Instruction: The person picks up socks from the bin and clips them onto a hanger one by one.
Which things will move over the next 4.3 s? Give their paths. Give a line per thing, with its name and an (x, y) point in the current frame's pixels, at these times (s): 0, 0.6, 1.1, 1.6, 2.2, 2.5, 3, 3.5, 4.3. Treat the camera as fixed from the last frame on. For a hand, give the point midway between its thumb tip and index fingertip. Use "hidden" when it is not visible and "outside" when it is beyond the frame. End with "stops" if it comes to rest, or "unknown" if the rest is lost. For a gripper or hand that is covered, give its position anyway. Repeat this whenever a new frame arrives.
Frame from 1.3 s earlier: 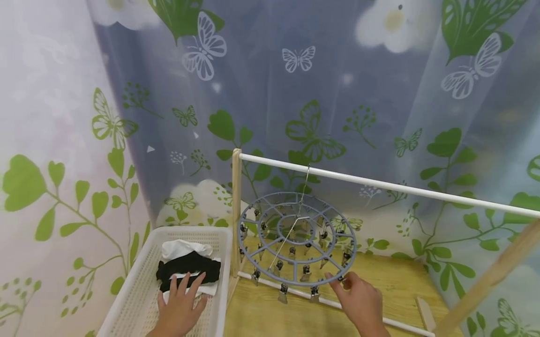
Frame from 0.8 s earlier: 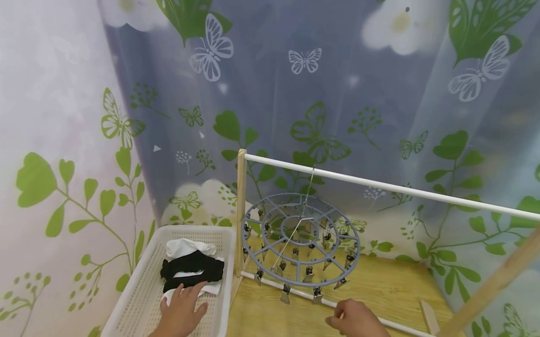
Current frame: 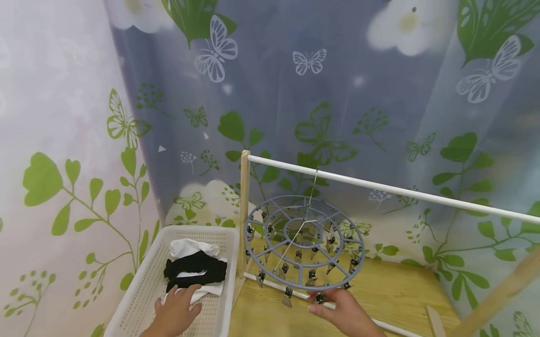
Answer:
black sock: (199, 279) (199, 279) (214, 275) (214, 274) (219, 275) (220, 276) (215, 276) (207, 285) (238, 296)
left hand: (205, 289) (204, 270) (210, 262) (213, 267) (217, 272) (218, 271) (221, 268) (228, 263) (252, 278)
right hand: (306, 292) (308, 289) (305, 291) (301, 288) (296, 290) (296, 290) (294, 285) (294, 288) (293, 292)

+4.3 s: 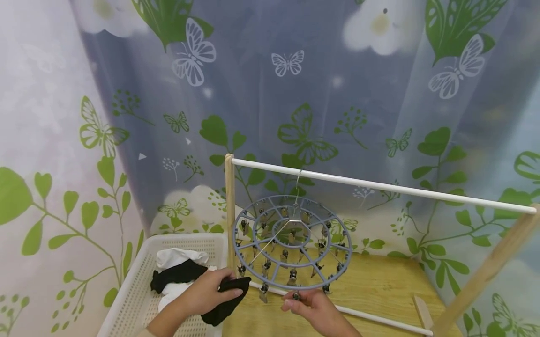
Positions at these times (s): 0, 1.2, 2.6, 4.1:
black sock: (226, 302) (269, 320) (269, 323) (275, 324)
left hand: (242, 283) (270, 303) (273, 309) (280, 305)

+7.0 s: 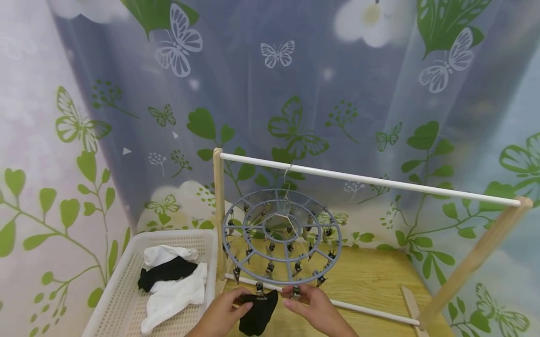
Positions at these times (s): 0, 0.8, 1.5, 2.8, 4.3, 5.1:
white sock: (176, 300) (176, 300) (176, 300) (176, 300) (186, 301) (185, 309)
left hand: (257, 295) (225, 281) (206, 275) (204, 271) (197, 283) (201, 288)

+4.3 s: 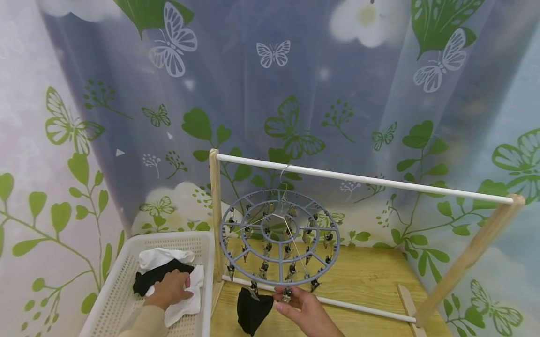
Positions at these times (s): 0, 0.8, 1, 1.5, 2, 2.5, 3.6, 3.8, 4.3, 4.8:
white sock: (183, 306) (183, 313) (181, 315) (178, 318) (181, 319) (202, 322) (231, 336) outside outside outside
left hand: (194, 286) (198, 291) (195, 291) (194, 284) (196, 279) (206, 281) (241, 304) (247, 305) (257, 304) (267, 299)

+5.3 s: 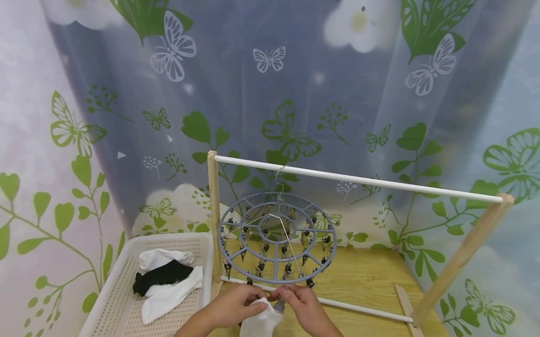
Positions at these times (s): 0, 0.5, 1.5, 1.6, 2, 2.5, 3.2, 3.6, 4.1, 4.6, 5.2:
white sock: (261, 322) (264, 322) (266, 322) (267, 322) (265, 323) (262, 322) (258, 317) (250, 313) (243, 310) (241, 308) (240, 307)
left hand: (269, 297) (271, 298) (276, 293) (275, 293) (273, 295) (265, 296) (256, 298) (248, 295) (240, 294) (237, 292) (234, 292)
right hand: (276, 284) (276, 284) (275, 283) (275, 283) (273, 284) (277, 297) (291, 291) (280, 285) (271, 286) (263, 283) (260, 289)

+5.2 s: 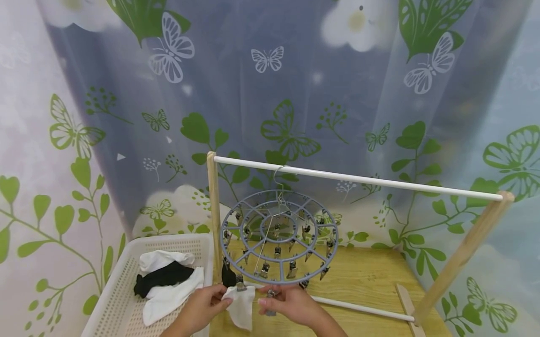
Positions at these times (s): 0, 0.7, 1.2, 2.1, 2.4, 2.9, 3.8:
white sock: (172, 297) (172, 297) (172, 297) (172, 297) (172, 297) (185, 293) (184, 305)
left hand: (235, 293) (234, 293) (222, 280) (198, 266) (198, 269) (199, 272) (203, 284)
right hand: (261, 290) (262, 296) (265, 299) stops

